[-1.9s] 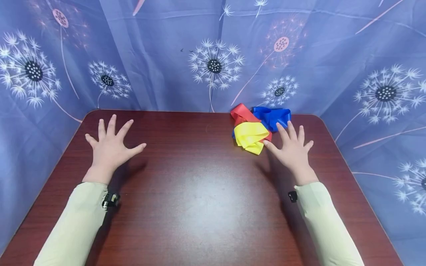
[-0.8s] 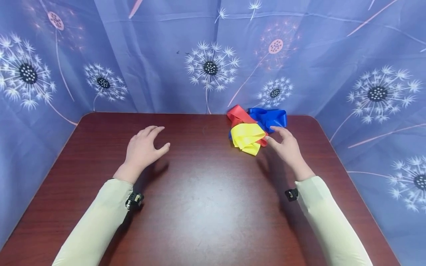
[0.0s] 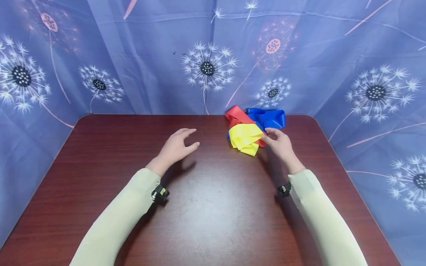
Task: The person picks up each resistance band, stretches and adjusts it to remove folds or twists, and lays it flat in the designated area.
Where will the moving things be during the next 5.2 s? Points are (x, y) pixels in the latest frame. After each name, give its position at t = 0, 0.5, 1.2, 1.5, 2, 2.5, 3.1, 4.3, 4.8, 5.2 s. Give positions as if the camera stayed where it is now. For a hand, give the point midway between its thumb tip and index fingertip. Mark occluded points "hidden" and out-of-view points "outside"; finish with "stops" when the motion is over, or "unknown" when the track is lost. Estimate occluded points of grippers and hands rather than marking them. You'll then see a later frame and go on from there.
yellow resistance band: (246, 137) (246, 137) (246, 137) (246, 137) (244, 138) (244, 139) (233, 146) (215, 154) (210, 162) (210, 161)
left hand: (199, 136) (212, 135) (226, 135) (227, 134) (231, 134) (236, 131) (232, 137) (195, 155) (190, 165) (189, 166)
right hand: (267, 133) (266, 132) (264, 132) (264, 132) (263, 132) (255, 131) (239, 138) (244, 149) (224, 162) (225, 159)

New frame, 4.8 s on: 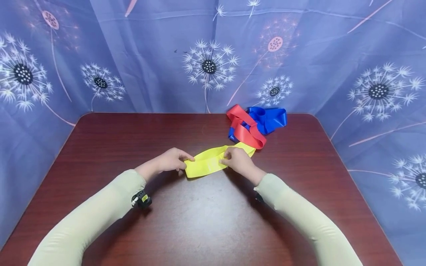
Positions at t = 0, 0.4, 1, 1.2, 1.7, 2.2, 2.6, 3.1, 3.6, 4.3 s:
yellow resistance band: (212, 160) (211, 160) (205, 155) (202, 154) (199, 160) (200, 164) (197, 170) (194, 181) (194, 193) (196, 207)
left hand: (191, 164) (190, 165) (178, 160) (175, 159) (163, 162) (160, 162) (157, 163) (152, 179) (150, 191) (147, 204)
right hand: (225, 161) (226, 157) (230, 140) (235, 134) (247, 148) (251, 162) (249, 172) (245, 181) (248, 194) (253, 209)

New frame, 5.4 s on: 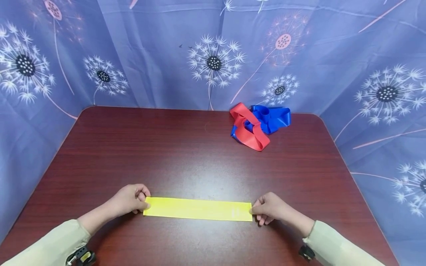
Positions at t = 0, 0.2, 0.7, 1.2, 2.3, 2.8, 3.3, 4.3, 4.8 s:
left hand: (151, 204) (150, 205) (152, 204) (149, 205) (148, 174) (154, 155) (162, 141) (188, 136) (199, 133)
right hand: (253, 215) (253, 215) (253, 215) (254, 212) (261, 174) (262, 150) (263, 136) (260, 125) (260, 123)

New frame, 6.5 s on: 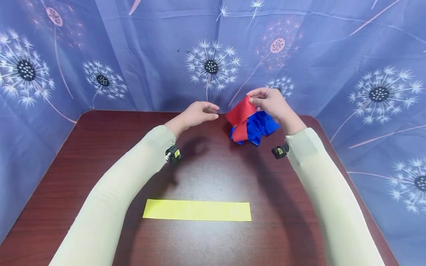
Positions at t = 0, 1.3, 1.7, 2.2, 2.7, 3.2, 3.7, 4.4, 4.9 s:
red resistance band: (241, 116) (236, 110) (227, 126) (223, 140) (215, 140) (205, 143) (201, 152) (199, 170) (198, 179)
left hand: (221, 113) (226, 135) (205, 150) (190, 156) (176, 143) (166, 136) (159, 145) (155, 164) (154, 174)
right hand: (251, 97) (252, 75) (257, 91) (258, 108) (258, 127) (252, 143) (250, 152) (250, 170) (250, 179)

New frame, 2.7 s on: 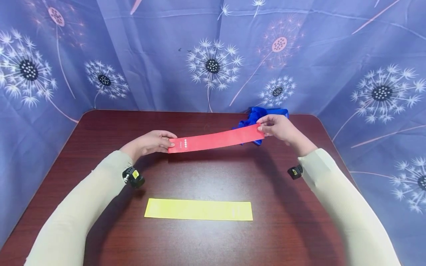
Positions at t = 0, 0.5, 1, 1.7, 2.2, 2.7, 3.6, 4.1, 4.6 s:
red resistance band: (216, 140) (207, 143) (203, 152) (200, 169) (200, 178) (200, 184) (199, 189) stops
left hand: (178, 143) (167, 135) (161, 145) (157, 164) (155, 174) (154, 180) (154, 185) stops
right hand: (259, 126) (253, 142) (251, 152) (251, 170) (251, 178) (252, 184) (251, 188) stops

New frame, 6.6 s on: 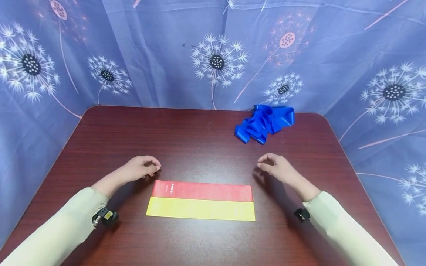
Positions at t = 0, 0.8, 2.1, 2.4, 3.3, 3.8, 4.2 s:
blue resistance band: (264, 123) (264, 123) (260, 124) (260, 123) (247, 132) (234, 147) (223, 149)
left hand: (163, 169) (180, 147) (200, 136) (198, 135) (226, 125) (219, 138) (202, 139)
right hand: (260, 164) (269, 133) (269, 121) (268, 116) (243, 118) (230, 138) (237, 158)

